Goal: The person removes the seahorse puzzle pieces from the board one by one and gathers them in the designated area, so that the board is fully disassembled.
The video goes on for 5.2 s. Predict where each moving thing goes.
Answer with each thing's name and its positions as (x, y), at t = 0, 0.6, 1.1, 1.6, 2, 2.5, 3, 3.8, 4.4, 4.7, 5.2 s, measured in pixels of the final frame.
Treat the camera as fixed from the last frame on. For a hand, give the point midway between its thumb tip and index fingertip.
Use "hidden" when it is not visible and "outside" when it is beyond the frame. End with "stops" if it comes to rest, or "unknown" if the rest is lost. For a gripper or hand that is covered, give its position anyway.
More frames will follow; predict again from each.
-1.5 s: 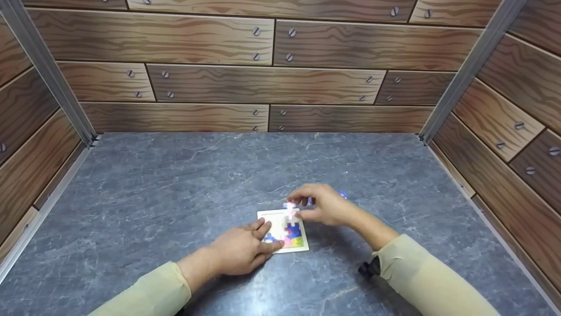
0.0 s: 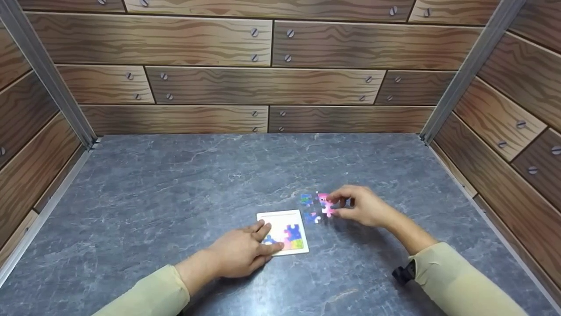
right hand: (337, 210) (340, 215) (339, 218) (339, 219) (338, 218) (338, 219) (338, 219) (338, 217) (315, 219) (304, 224) (298, 233)

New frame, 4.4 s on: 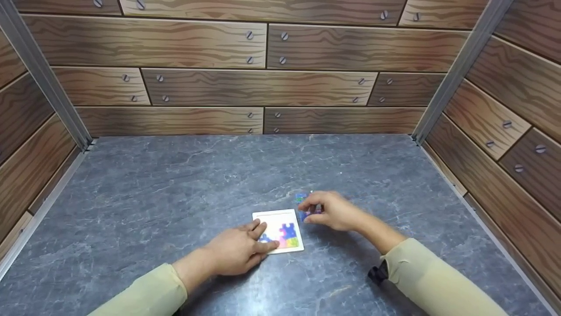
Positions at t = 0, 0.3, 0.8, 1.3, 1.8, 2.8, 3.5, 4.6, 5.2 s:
right hand: (309, 218) (299, 223) (293, 232) stops

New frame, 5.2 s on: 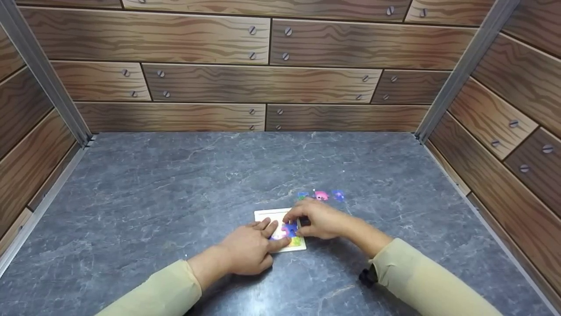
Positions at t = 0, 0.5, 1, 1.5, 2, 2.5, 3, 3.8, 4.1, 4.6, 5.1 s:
blue puzzle piece with pink tab: (290, 229) (290, 229) (290, 227) (295, 222) (306, 216) (317, 212) (326, 209) (340, 208) (342, 209) stops
right hand: (299, 231) (299, 231) (300, 227) (306, 223) (315, 219) (326, 214) (337, 211) (349, 211) (351, 212) stops

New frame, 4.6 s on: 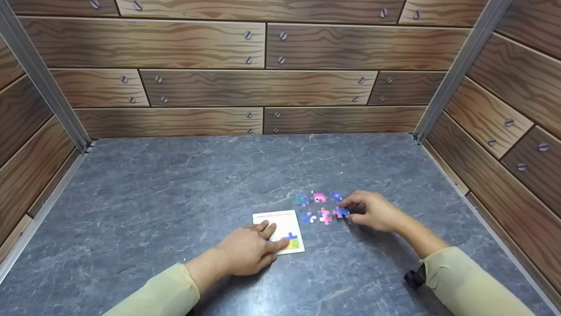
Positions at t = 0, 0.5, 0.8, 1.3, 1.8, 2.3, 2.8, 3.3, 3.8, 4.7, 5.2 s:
right hand: (351, 214) (351, 215) (351, 216) (351, 216) (351, 216) (351, 216) (351, 216) (353, 215) (349, 216) (312, 224) (287, 234)

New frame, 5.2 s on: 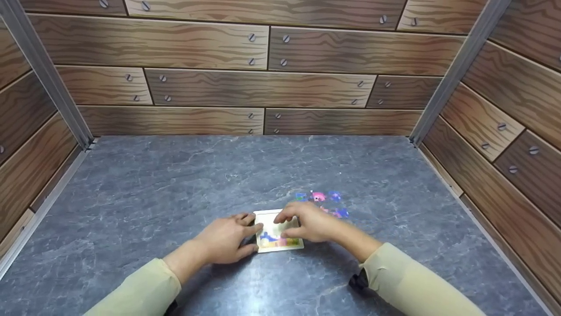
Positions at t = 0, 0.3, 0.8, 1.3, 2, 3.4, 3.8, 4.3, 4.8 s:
left hand: (270, 237) (269, 247) (289, 263) stops
right hand: (287, 231) (282, 232) (278, 232) (275, 237) (275, 238) (276, 237) (277, 239) (277, 238) (277, 229)

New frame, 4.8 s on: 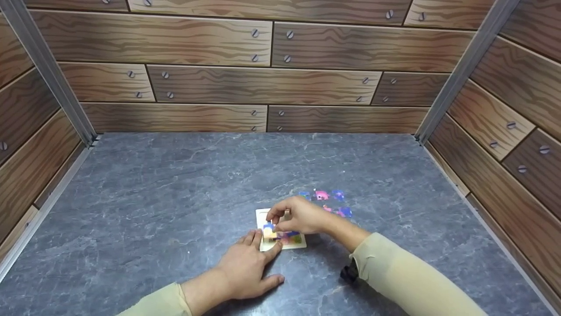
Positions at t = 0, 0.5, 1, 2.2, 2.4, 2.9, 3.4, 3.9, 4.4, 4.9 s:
yellow and blue corner puzzle piece: (270, 231) (283, 223) (300, 219) (317, 235) (317, 236) (316, 237) (316, 238) stops
left hand: (292, 261) (292, 261) (292, 261) (292, 261) (292, 261) (292, 261) (291, 261) (287, 252) (277, 235) (275, 234)
right hand: (280, 228) (291, 219) (308, 217) (324, 233) (324, 233) (324, 236) (323, 236) (310, 231) (295, 236) (291, 238)

